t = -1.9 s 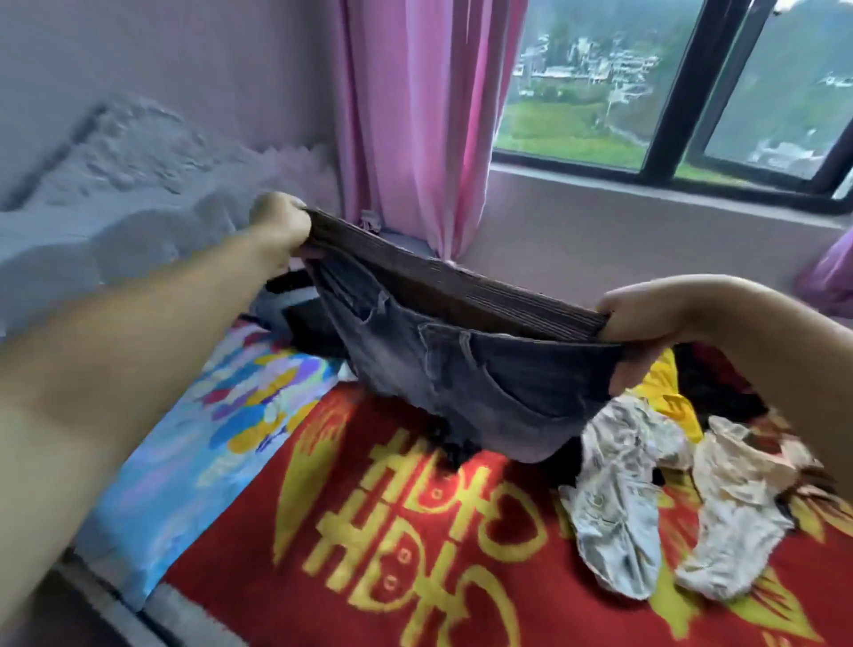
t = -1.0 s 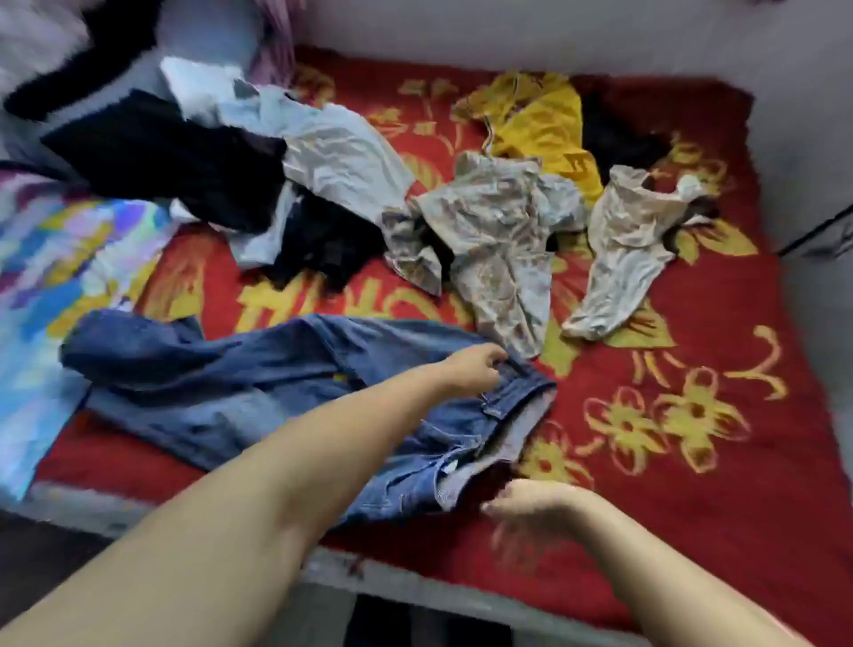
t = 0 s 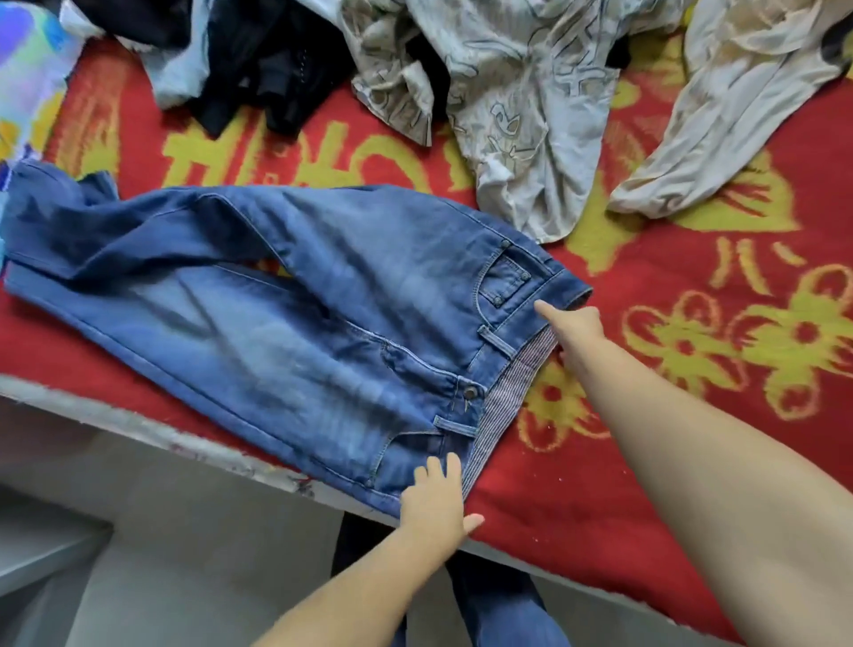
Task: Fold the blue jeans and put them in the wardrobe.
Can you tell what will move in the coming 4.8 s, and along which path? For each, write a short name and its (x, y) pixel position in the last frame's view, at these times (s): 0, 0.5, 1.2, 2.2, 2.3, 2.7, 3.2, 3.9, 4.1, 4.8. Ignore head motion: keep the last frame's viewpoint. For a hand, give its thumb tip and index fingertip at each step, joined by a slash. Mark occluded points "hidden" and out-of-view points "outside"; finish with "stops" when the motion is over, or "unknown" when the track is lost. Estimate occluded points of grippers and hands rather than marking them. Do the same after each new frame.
blue jeans: (320, 327) (414, 326) (434, 341) (317, 296) (299, 302) (303, 341) (283, 292) (213, 277) (263, 313) (388, 377)
left hand: (475, 505)/(446, 446) (659, 533)/(659, 498) (208, 308)/(218, 289) (91, 147)/(91, 128) (117, 172)/(124, 158) (83, 292)/(71, 280) (137, 190)/(146, 163) (33, 191)/(43, 197) (47, 286)/(64, 287) (425, 343)/(422, 320)
right hand: (532, 303)/(566, 316) (703, 254)/(715, 247) (449, 260)/(443, 247) (323, 203)/(329, 171) (287, 229)/(288, 217) (298, 326)/(312, 324) (302, 188)/(305, 183) (273, 276)/(287, 264) (238, 370)/(253, 360) (651, 276)/(637, 260)

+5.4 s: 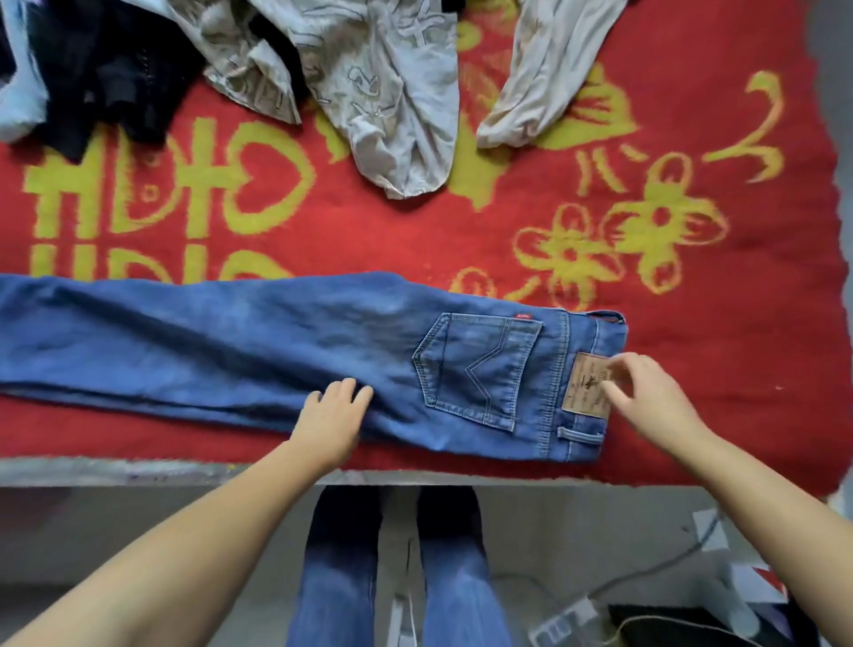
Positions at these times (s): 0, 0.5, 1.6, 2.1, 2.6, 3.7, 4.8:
blue jeans: (307, 354) (307, 358) (266, 345) (273, 354) (167, 335) outside outside
left hand: (349, 422)/(363, 388) (394, 444)/(417, 404) (340, 349)/(338, 326) (401, 341)/(372, 301) (164, 274)/(216, 294) outside (53, 356)/(5, 345)
right hand: (599, 388)/(603, 369) (564, 379)/(585, 363) (342, 407)/(334, 365) (437, 350)/(445, 340) (180, 361)/(200, 302) outside (84, 330)/(28, 329)

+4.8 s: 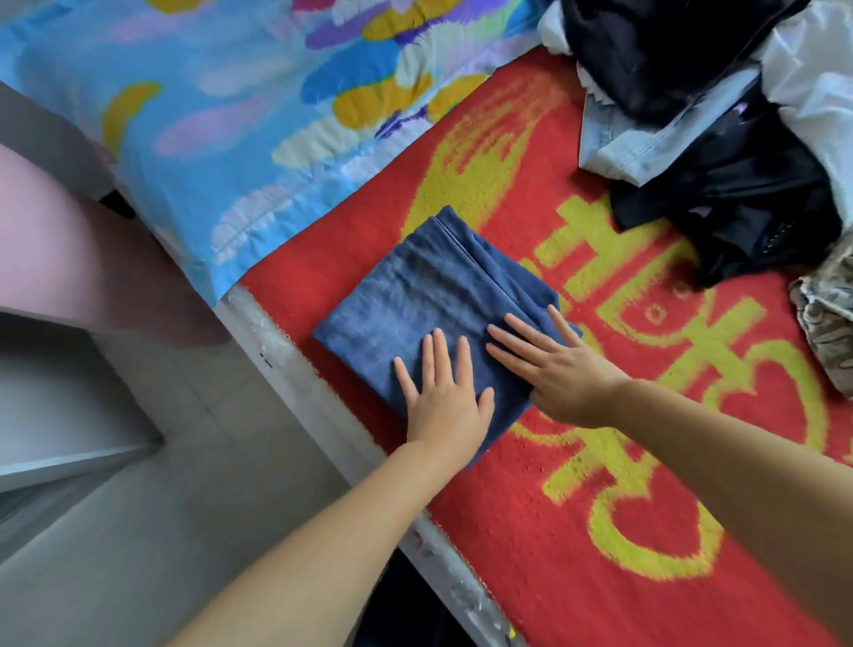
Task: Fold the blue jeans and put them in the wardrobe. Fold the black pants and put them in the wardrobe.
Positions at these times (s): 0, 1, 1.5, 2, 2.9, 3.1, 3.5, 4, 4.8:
blue jeans: (440, 313) (409, 393) outside hidden outside outside outside outside outside
left hand: (487, 385)/(457, 332) (353, 399)/(324, 333) unknown
right hand: (527, 386)/(489, 341) (432, 338)/(403, 342) unknown

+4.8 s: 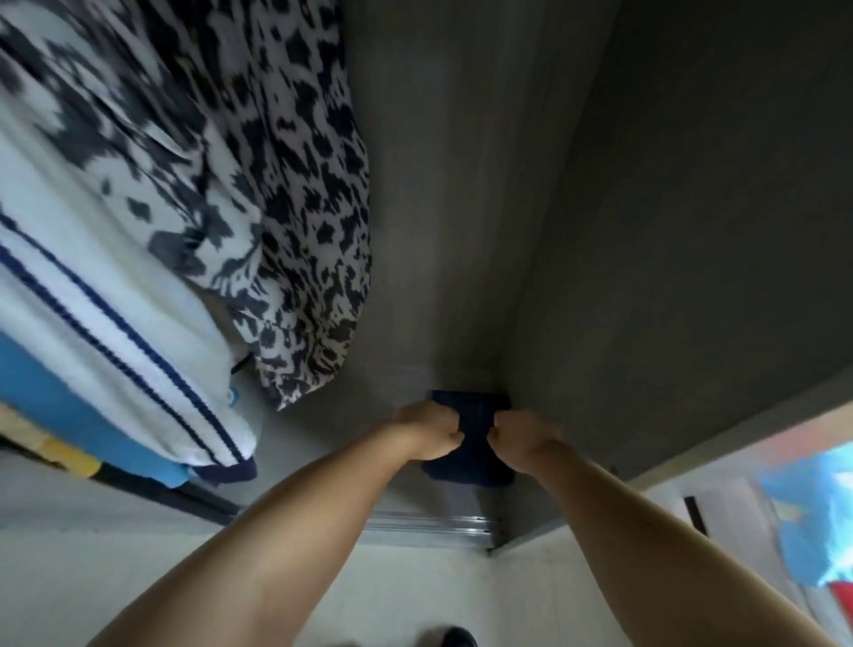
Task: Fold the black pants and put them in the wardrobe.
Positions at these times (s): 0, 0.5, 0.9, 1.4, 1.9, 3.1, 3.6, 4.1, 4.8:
left hand: (460, 427)/(444, 441) (496, 536)/(473, 536) outside unknown
right hand: (494, 423)/(499, 430) (564, 546)/(576, 532) outside unknown

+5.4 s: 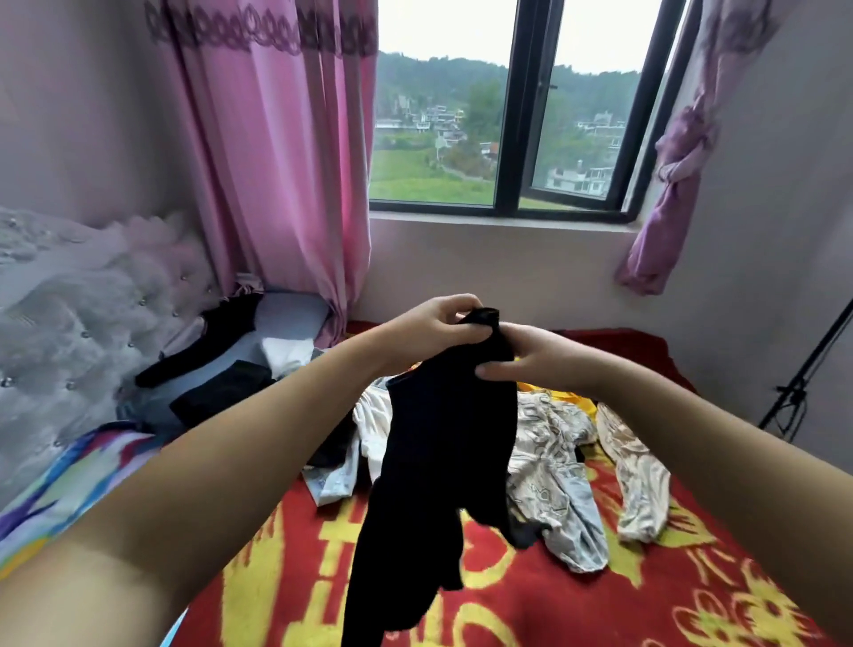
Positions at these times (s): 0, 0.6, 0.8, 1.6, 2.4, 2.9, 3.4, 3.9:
black long-sleeved top with beads: (433, 454) (486, 444) (473, 434) (473, 460) (482, 456) (465, 470) (478, 467) (479, 441)
left hand: (490, 330)/(488, 330) (391, 356)/(394, 354) (393, 323)/(394, 337) (441, 305)/(451, 311) (407, 323)/(403, 359) (454, 310)/(472, 325) (462, 363)/(497, 273) (486, 282)/(496, 288)
right hand: (477, 374)/(463, 345) (523, 351)/(536, 357) (556, 341)/(553, 363) (477, 290)/(500, 329) (535, 320)/(550, 368) (481, 288)/(471, 326) (479, 335)/(449, 318) (517, 356)/(518, 345)

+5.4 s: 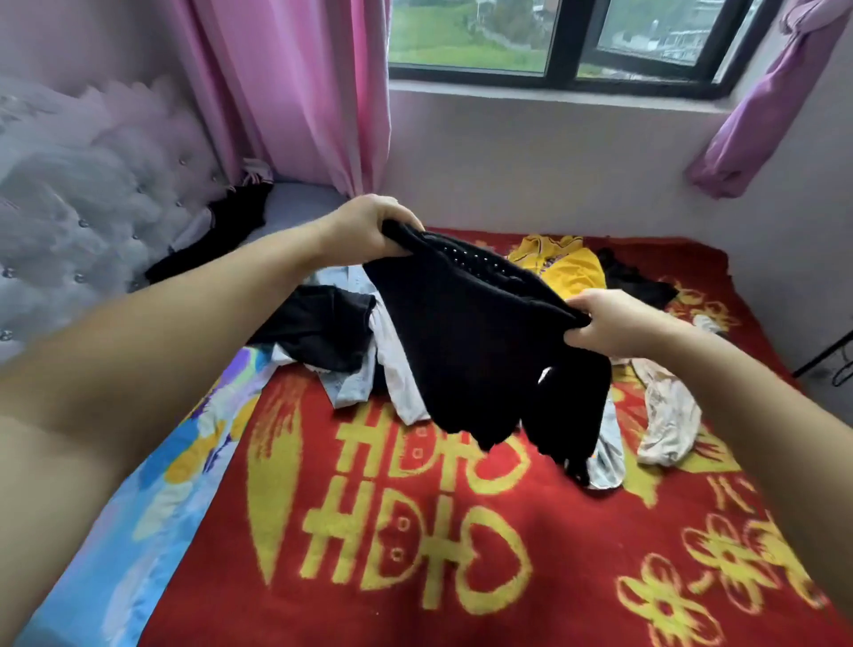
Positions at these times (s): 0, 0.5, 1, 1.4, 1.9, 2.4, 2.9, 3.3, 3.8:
black long-sleeved top with beads: (480, 340) (390, 486) (402, 481) (409, 476) (397, 478) (395, 504) (395, 485) (397, 486) (407, 509)
left hand: (405, 255)/(420, 240) (277, 581)/(297, 576) (445, 564)/(454, 527) (429, 567)/(437, 525) (431, 572)/(441, 524) (445, 605)/(448, 583) (397, 566)/(403, 552) (314, 523)/(309, 498) (334, 615)/(341, 616)
right hand: (567, 333)/(559, 331) (469, 620)/(452, 593) (569, 511)/(571, 503) (560, 469)/(565, 461) (544, 471)/(555, 462) (576, 492)/(580, 488) (433, 403)/(457, 384) (389, 601)/(378, 545) (421, 579)/(412, 580)

